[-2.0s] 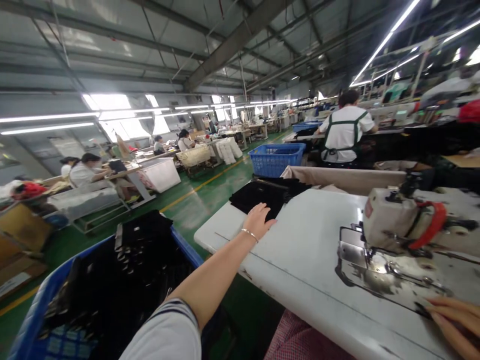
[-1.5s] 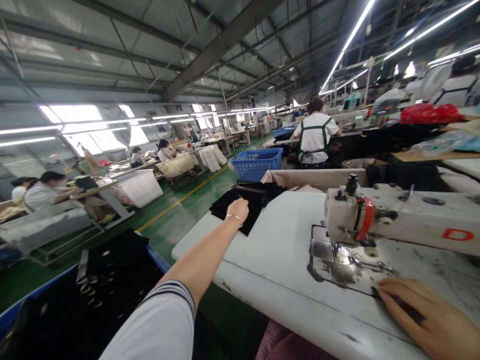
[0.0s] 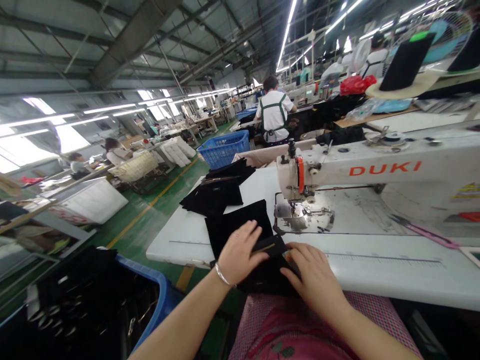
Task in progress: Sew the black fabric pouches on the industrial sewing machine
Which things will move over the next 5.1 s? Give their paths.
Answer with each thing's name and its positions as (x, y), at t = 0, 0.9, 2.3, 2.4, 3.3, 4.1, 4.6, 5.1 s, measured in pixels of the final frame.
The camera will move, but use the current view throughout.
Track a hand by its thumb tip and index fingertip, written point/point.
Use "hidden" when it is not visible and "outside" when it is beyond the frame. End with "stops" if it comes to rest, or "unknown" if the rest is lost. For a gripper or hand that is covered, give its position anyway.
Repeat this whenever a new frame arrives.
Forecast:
black fabric zipper pouch: (244, 243) (264, 260) (280, 296) (278, 297) (278, 295) (272, 294) (258, 253) (270, 217)
left hand: (259, 249)/(254, 227) (249, 285)/(256, 289) (267, 277)/(267, 261) (266, 275)/(265, 260) (265, 269)/(265, 266) (265, 263)/(263, 263) (272, 228)/(270, 228) (287, 214)/(292, 211)
right hand: (288, 270)/(288, 266) (302, 263)/(285, 237) (294, 279)/(295, 284) (295, 279)/(298, 287) (294, 278)/(301, 292) (293, 284)/(287, 286) (279, 256)/(269, 252) (298, 225)/(287, 223)

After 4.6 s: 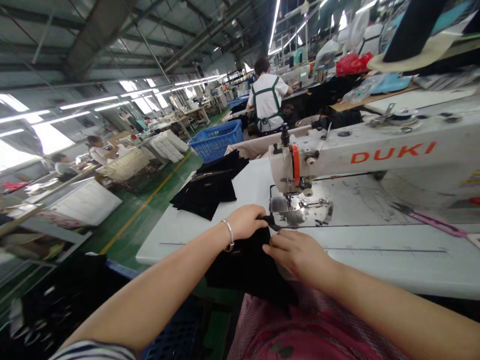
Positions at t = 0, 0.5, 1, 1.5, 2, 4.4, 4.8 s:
black fabric zipper pouch: (247, 264) (260, 234) (259, 231) (261, 231) (261, 229) (258, 219) (262, 219)
left hand: (267, 225)/(265, 225) (282, 208)/(288, 205) (286, 214)/(293, 209) (286, 214)/(294, 210) (285, 211)/(293, 208) (269, 229)/(269, 224) (273, 234)/(280, 234)
right hand: (275, 256)/(264, 251) (295, 219)/(284, 217) (298, 222)/(288, 219) (299, 221)/(289, 218) (299, 219)/(289, 217) (304, 254)/(302, 256) (308, 258)/(300, 256)

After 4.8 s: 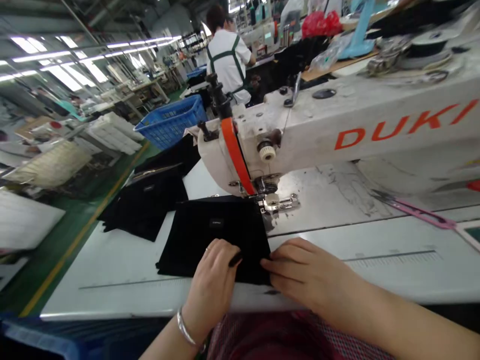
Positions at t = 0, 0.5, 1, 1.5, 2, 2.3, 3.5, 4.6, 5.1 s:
black fabric zipper pouch: (216, 238) (216, 237) (217, 237) (216, 239) (214, 237) (213, 224) (215, 222) (208, 191) (205, 189)
left hand: (232, 259)/(242, 256) (229, 252)/(240, 246) (251, 270)/(261, 263) (260, 266)/(272, 249) (265, 269)/(274, 252) (259, 250)/(268, 236) (259, 266)/(269, 261) (249, 208)/(256, 208) (242, 205)/(255, 203)
right hand: (278, 288)/(269, 284) (277, 303)/(262, 285) (280, 290)/(267, 286) (285, 283)/(270, 283) (279, 285)/(273, 288) (277, 268)/(263, 266) (281, 272)/(271, 270) (269, 231)/(261, 219) (270, 226)/(263, 224)

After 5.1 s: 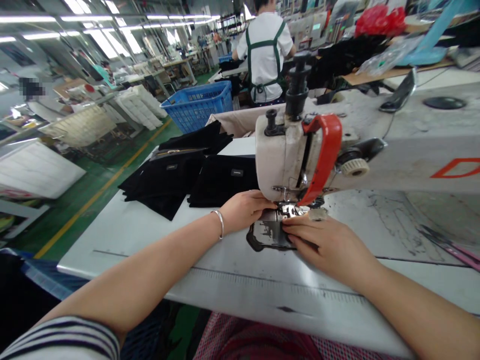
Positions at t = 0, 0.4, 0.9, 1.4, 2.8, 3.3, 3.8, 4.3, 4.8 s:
black fabric zipper pouch: (229, 182) (227, 200) (227, 203) (269, 307) hidden hidden (237, 274) (238, 282) (244, 274)
left hand: (263, 207)/(277, 208) (268, 225)/(276, 223) (225, 228)/(242, 211) (272, 239)/(285, 223) unknown
right hand: (294, 237)/(285, 233) (300, 235)/(292, 233) (309, 225)/(307, 222) (302, 241)/(289, 237) unknown

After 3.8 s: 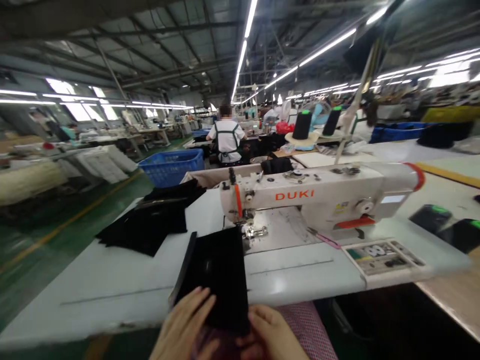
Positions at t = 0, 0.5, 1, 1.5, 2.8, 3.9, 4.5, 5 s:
black fabric zipper pouch: (214, 275) (215, 273) (218, 275) (220, 274) (221, 276) (219, 244) (218, 226) (217, 214)
right hand: (248, 310)/(241, 320) (241, 314)/(238, 322) (238, 323)/(237, 327) (245, 323)/(242, 336) (248, 348)/(255, 358) (255, 286)/(245, 281) (251, 260)/(243, 256) (248, 247)/(242, 243)

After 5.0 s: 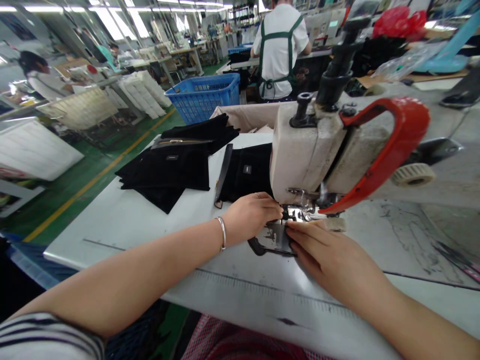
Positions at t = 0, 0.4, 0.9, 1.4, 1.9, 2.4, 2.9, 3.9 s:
black fabric zipper pouch: (251, 176) (251, 172) (226, 252) (241, 275) (238, 260) (243, 228) (242, 200) (244, 195)
left hand: (276, 216)/(284, 219) (274, 208)/(282, 213) (274, 253)/(280, 237) (275, 259)/(292, 239) (295, 332)/(302, 289) (287, 281)/(296, 260) (283, 239)/(290, 227) (285, 231)/(287, 230)
right hand: (298, 245)/(286, 233) (301, 243)/(290, 236) (314, 234)/(315, 231) (308, 252)/(292, 248) (315, 301)/(326, 323) (309, 262)/(289, 257) (308, 244)/(288, 223) (302, 240)/(295, 240)

